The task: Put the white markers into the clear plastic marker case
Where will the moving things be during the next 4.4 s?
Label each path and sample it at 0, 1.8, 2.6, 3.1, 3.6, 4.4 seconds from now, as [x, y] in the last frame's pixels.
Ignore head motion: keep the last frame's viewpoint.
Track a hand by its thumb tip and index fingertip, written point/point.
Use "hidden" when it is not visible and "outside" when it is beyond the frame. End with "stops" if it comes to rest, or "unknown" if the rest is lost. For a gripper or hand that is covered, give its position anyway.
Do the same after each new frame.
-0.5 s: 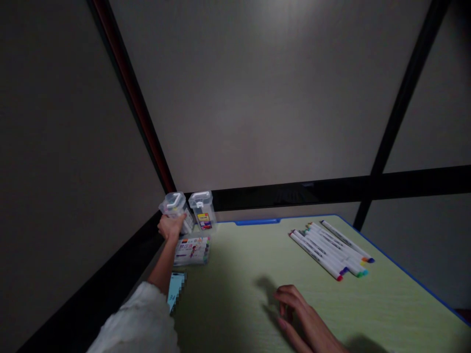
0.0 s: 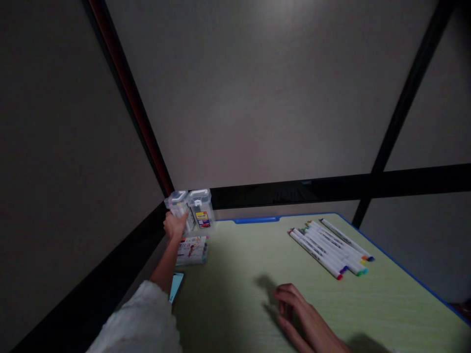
clear plastic marker case with colorful label: [202, 209] [251, 281] [259, 285] [264, 282] [272, 297] [276, 301]
left hand: [178, 210]/[173, 209] [230, 284]/[234, 254] [239, 286]/[259, 260] [246, 282]/[254, 265] [276, 339]/[278, 303] [281, 347]/[279, 305]
right hand: [283, 319]/[273, 300] [295, 287]/[279, 268] [281, 318]/[268, 272] [278, 309]/[272, 273] [278, 324]/[274, 312] [273, 305]/[272, 312]

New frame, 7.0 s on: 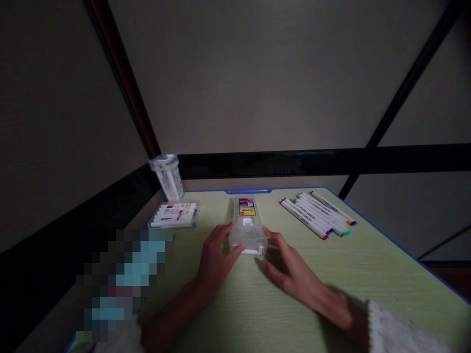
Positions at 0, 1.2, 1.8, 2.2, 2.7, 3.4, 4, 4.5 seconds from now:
bunch of white markers: [319, 214] hidden [296, 217] [293, 217] [299, 218] stops
white marker with red ends: [302, 220] hidden [288, 226] [284, 227] stops
left hand: [242, 246]/[236, 224] [240, 248]/[237, 226] [241, 248]/[240, 227] [242, 248]/[240, 227] [243, 249]/[241, 228] [244, 249]/[242, 229] [246, 255]/[243, 224] [250, 258]/[241, 227]

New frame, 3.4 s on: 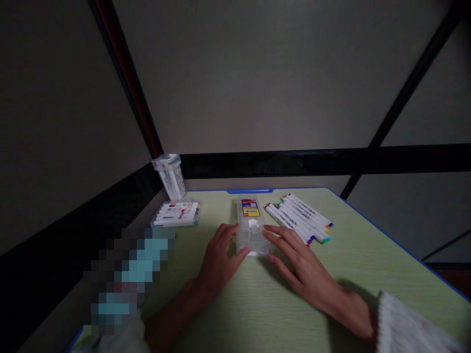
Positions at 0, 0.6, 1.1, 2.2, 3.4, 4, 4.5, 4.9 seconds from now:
clear plastic marker case with colorful label: [252, 227] [253, 226] [252, 227] [254, 226] [250, 217] stops
left hand: [245, 248]/[243, 228] [248, 253]/[244, 223] [251, 257]/[243, 226] [252, 258]/[255, 254] [255, 259]/[253, 266] [247, 253]/[248, 261] stops
right hand: [270, 257]/[260, 235] [273, 258]/[265, 248] [274, 255]/[266, 248] [270, 264]/[265, 254] [269, 261]/[263, 263] [273, 259]/[259, 254] [272, 259]/[260, 257] [282, 243]/[276, 244]

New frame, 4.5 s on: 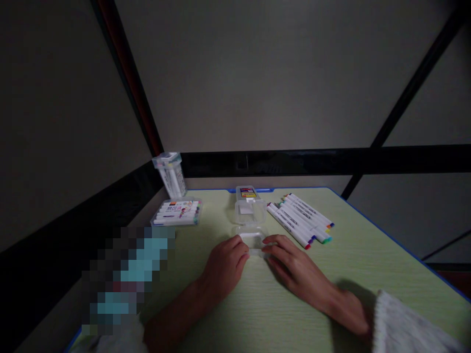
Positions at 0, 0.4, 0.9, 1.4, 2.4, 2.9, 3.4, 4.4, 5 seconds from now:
white marker with red ends: [288, 226] [288, 226] [281, 222] [281, 221] [283, 217] [265, 223] [254, 239] [251, 251] [257, 254]
left hand: [245, 253]/[248, 259] [245, 255]/[248, 260] [248, 256]/[249, 258] [248, 254]/[250, 259] [247, 254]/[250, 259] [246, 252]/[250, 236] [248, 250]/[241, 239] [236, 238]/[229, 234] [232, 236]/[229, 237]
right hand: [272, 259]/[261, 256] [283, 242]/[277, 243] [293, 237]/[287, 228] [291, 239]/[284, 229] [292, 233]/[285, 219] [282, 248]/[271, 230] [277, 263]/[261, 249] [277, 272]/[260, 258] [284, 270]/[279, 269]

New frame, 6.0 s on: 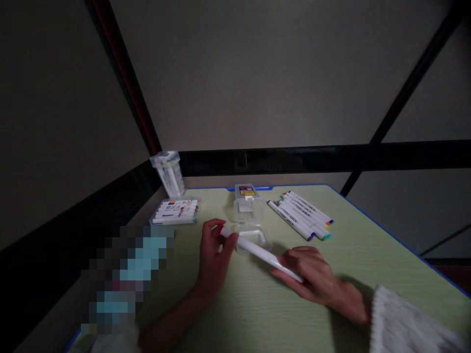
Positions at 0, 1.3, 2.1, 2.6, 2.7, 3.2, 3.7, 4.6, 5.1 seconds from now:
white marker with red ends: [261, 253] [265, 264] [268, 262] [271, 243] [270, 241] [267, 241] [264, 242] [260, 241] [260, 240]
left hand: [235, 232]/[224, 225] [236, 232]/[234, 225] [249, 254]/[254, 224] [251, 256]/[261, 244] [253, 260]/[264, 252] [247, 258]/[256, 253] [255, 261]/[257, 272] [258, 278]/[272, 281] [262, 293]/[282, 291]
right hand: [280, 272]/[279, 270] [281, 286]/[273, 287] [282, 284]/[268, 279] [286, 271]/[273, 263] [286, 269]/[272, 261] [284, 269]/[270, 260] [280, 271]/[266, 260] [274, 267]/[261, 257] [272, 270]/[259, 255]

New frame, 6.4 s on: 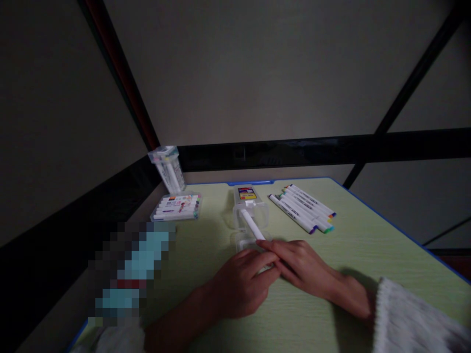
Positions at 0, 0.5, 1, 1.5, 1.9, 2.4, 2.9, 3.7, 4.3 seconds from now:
left hand: [268, 277]/[282, 272] [266, 278]/[277, 278] [267, 279]/[274, 280] stops

